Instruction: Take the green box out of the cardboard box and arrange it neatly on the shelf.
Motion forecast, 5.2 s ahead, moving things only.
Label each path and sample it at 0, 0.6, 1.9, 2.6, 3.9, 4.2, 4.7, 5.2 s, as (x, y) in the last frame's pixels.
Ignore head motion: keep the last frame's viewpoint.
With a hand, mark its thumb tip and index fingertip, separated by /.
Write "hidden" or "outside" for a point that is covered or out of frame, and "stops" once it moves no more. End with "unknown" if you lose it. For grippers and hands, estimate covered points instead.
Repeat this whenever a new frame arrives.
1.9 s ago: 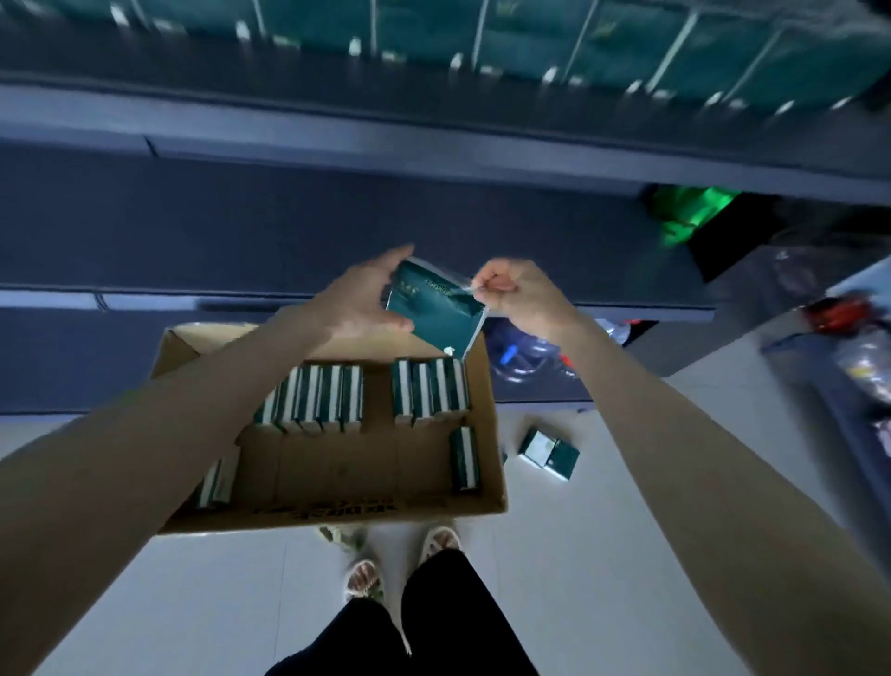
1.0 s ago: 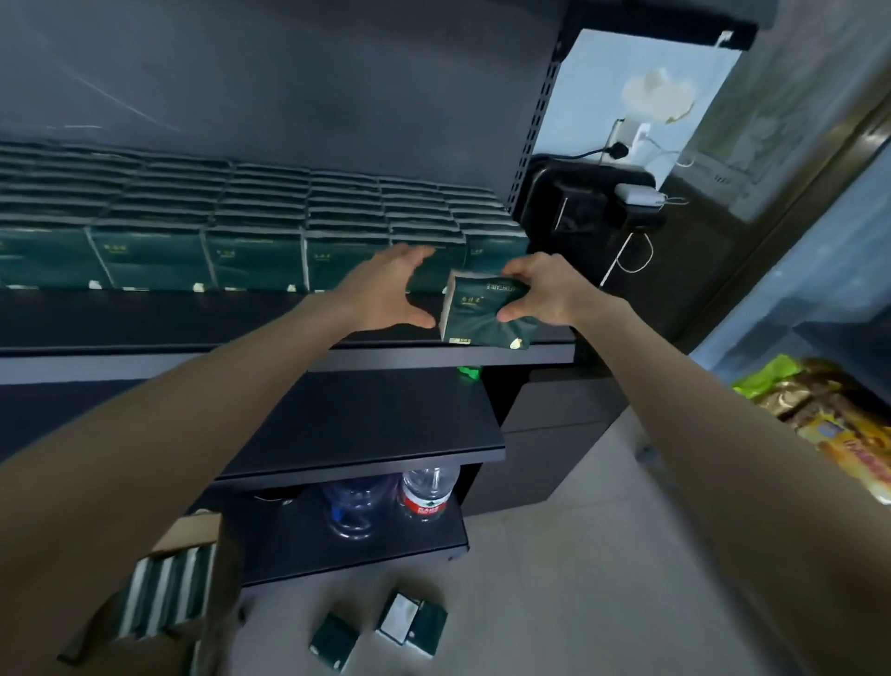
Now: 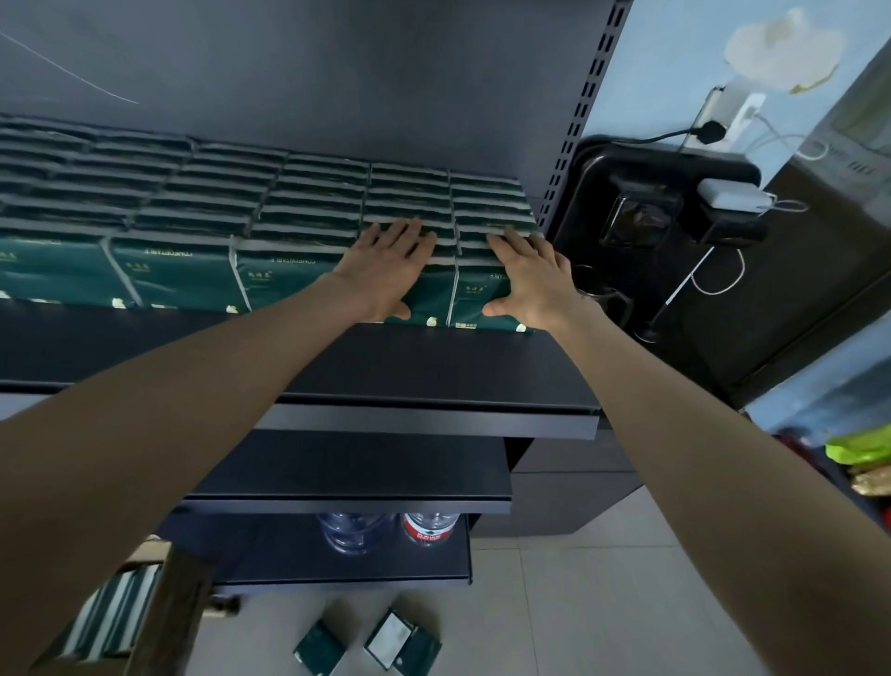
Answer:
left hand: (406, 306)/(427, 223) (391, 296)/(405, 204) outside outside outside outside outside outside
right hand: (484, 308)/(491, 225) (473, 295)/(474, 212) outside outside outside outside outside outside

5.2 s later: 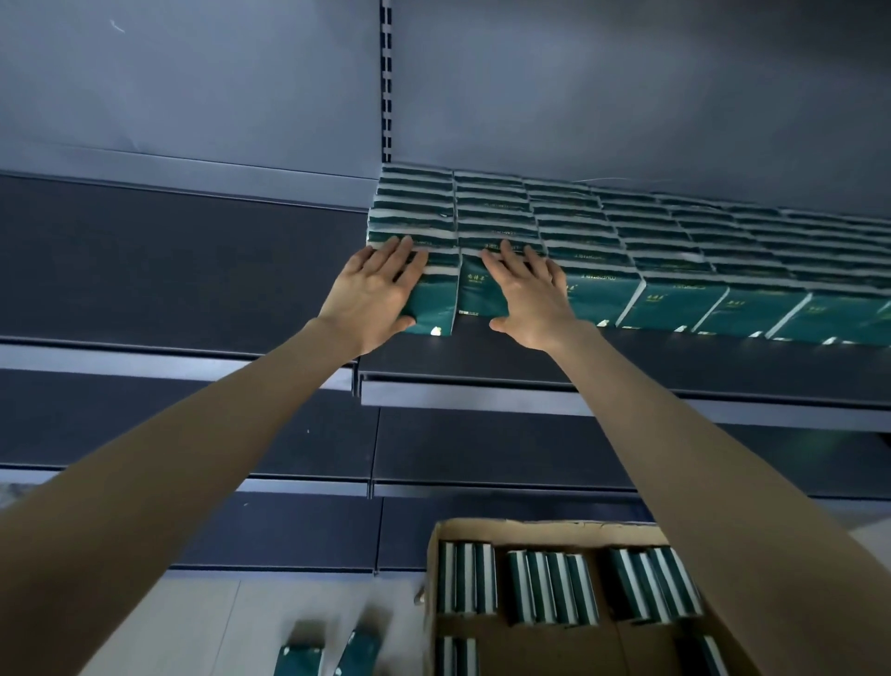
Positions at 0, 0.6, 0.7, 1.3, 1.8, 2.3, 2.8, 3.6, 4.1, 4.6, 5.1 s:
green box: (466, 656) (466, 656) (466, 656) (466, 656) (466, 656) (466, 656) (485, 673) (583, 484) (523, 316) (495, 301) (502, 308)
left hand: (412, 316)/(419, 243) (429, 310)/(431, 234) (453, 310)/(452, 242) (566, 520)/(542, 458) (479, 635)/(435, 605) (435, 661)/(428, 661) (436, 663)/(424, 661) (559, 511)/(536, 470) (459, 332)/(440, 243) (432, 314)/(435, 236) (447, 313)/(446, 233)
right hand: (492, 316)/(486, 241) (516, 304)/(505, 232) (537, 303)/(528, 239) (625, 506)/(604, 465) (542, 628)/(533, 594) (460, 675)/outside (477, 672)/(482, 661) (603, 472)/(573, 436) (527, 320)/(524, 271) (495, 307)/(499, 234) (509, 307)/(509, 231)

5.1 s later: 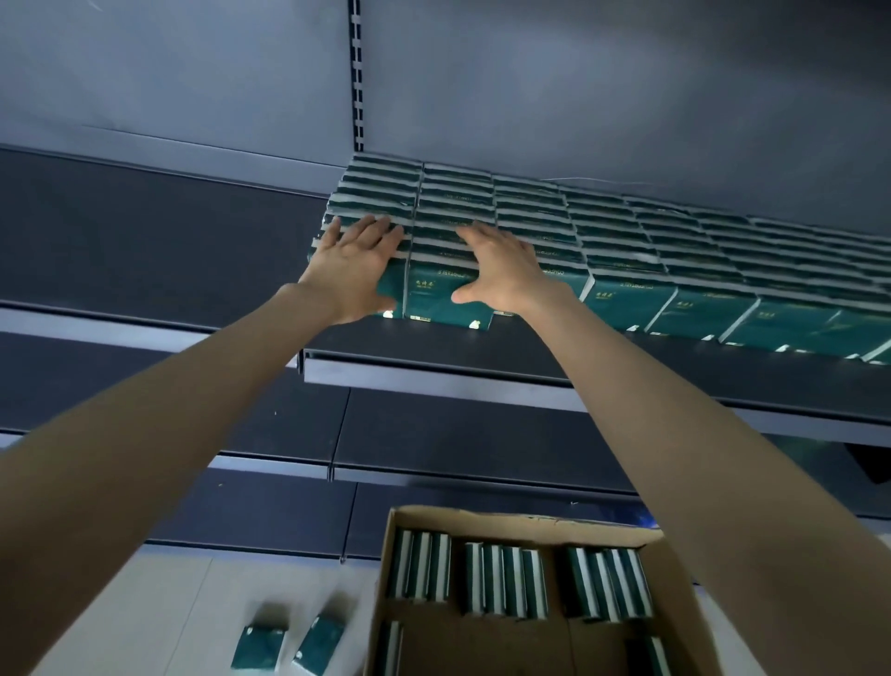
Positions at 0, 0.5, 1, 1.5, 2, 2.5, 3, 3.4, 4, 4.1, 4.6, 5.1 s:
green box: (473, 578) (473, 578) (473, 578) (473, 578) (462, 571) (477, 567) (587, 469) (597, 349) (538, 308) stops
left hand: (393, 298)/(396, 220) (492, 419)/(471, 370) (447, 554)/(419, 516) (399, 589)/(376, 580) (393, 589)/(376, 592) (419, 587)/(391, 556) (554, 494)/(543, 446) (574, 371)/(551, 323) (471, 308)/(480, 228) (471, 308)/(480, 231) (469, 310)/(481, 230) (561, 370)/(553, 302)
right hand: (454, 296)/(459, 221) (549, 409)/(539, 367) (511, 547)/(504, 519) (472, 596)/(482, 567) (461, 588)/(466, 592) (501, 565)/(496, 569) (646, 449)/(634, 452) (625, 356)/(618, 316) (548, 305)/(560, 259) (542, 312)/(556, 244) (536, 317)/(537, 239) (628, 373)/(613, 322)

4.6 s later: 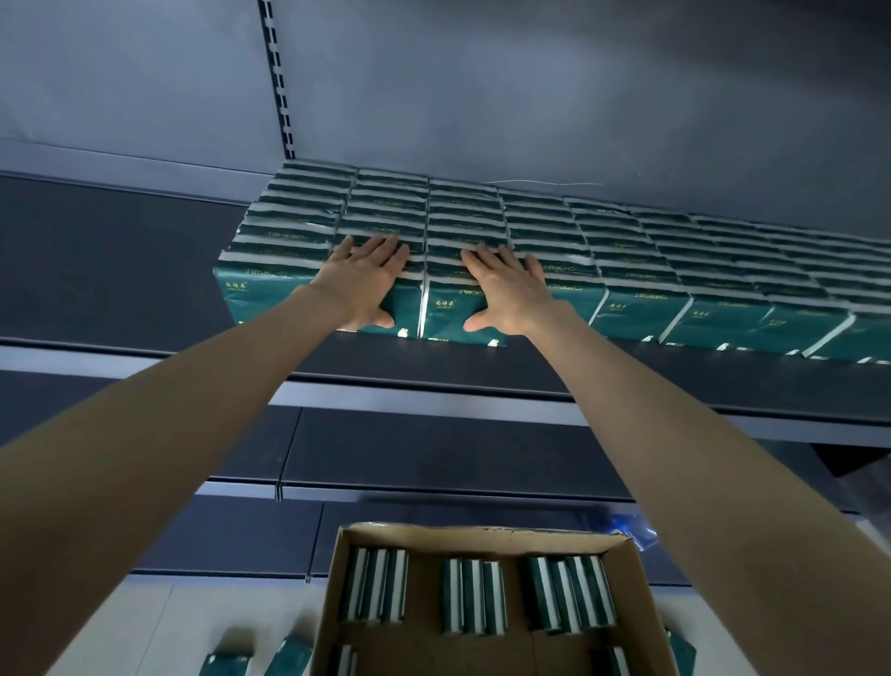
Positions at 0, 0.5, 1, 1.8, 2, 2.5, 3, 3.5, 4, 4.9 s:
green box: (493, 597) (493, 597) (493, 597) (493, 597) (495, 596) (541, 547) (595, 380) (555, 322) (550, 318) (565, 323)
left hand: (394, 318)/(403, 236) (475, 379)/(469, 308) (501, 568)/(484, 504) (462, 639)/(461, 588) (462, 637)/(463, 587) (517, 572)/(504, 494) (571, 408)/(538, 346) (493, 327)/(504, 238) (489, 328)/(500, 247) (625, 537)/(595, 467)
right hand: (465, 324)/(463, 243) (547, 379)/(534, 326) (568, 556)/(550, 513) (492, 608)/(502, 617) (505, 605)/(508, 616) (582, 539)/(579, 548) (611, 393)/(609, 354) (561, 321)/(565, 277) (550, 325)/(553, 256) (672, 530)/(649, 485)

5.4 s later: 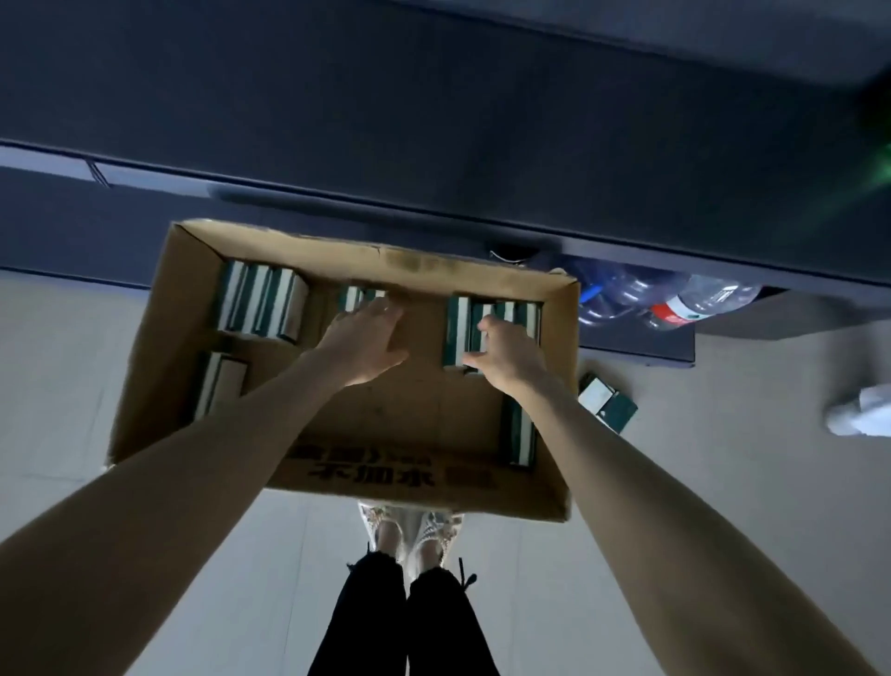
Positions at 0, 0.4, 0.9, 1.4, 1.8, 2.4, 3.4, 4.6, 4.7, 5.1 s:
green box: (457, 330) (457, 330) (434, 326) (504, 136) outside outside outside stops
green box: (482, 321) (482, 321) (482, 321) (482, 321) (482, 321) (482, 321) (482, 321) (482, 321) (470, 333) (456, 333)
left hand: (407, 350)/(399, 299) (390, 358)/(386, 311) (384, 342)/(383, 287) (446, 151)/outside outside outside outside (392, 376)/(384, 327) (391, 375)/(383, 327) (415, 353)/(418, 278)
right hand: (461, 353)/(478, 325) (437, 349)/(469, 335) (456, 329)/(455, 331) (617, 60)/(607, 75) outside outside outside (461, 361)/(489, 343) (463, 361)/(484, 348) (482, 344)/(480, 321)

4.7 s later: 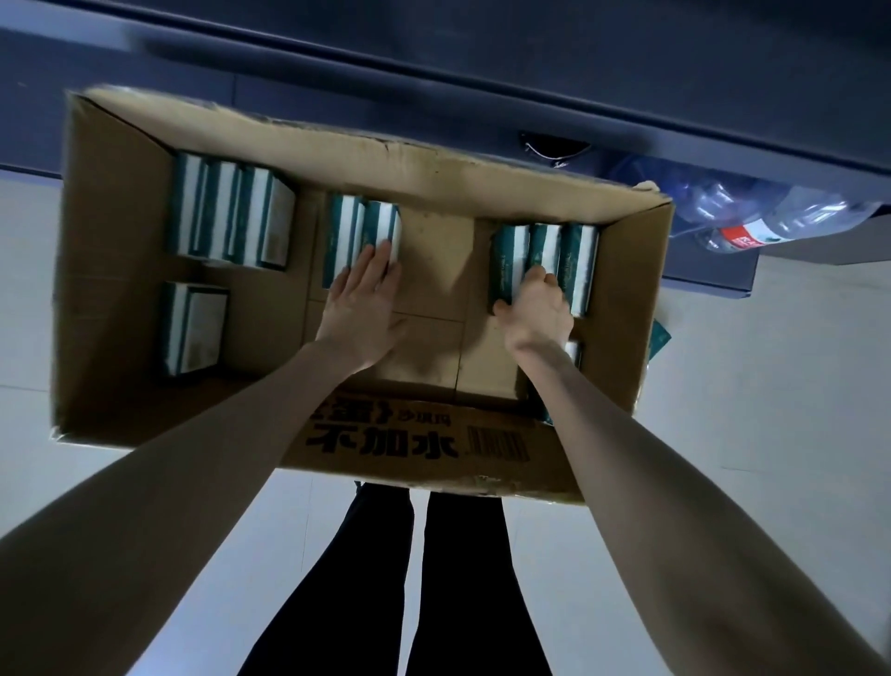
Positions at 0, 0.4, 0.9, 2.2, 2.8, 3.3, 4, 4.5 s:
green box: (510, 261) (502, 278) hidden hidden hidden hidden hidden hidden
left hand: (406, 315)/(394, 251) (442, 306)/(450, 190) unknown
right hand: (499, 298)/(526, 281) (539, 294)/(537, 257) unknown

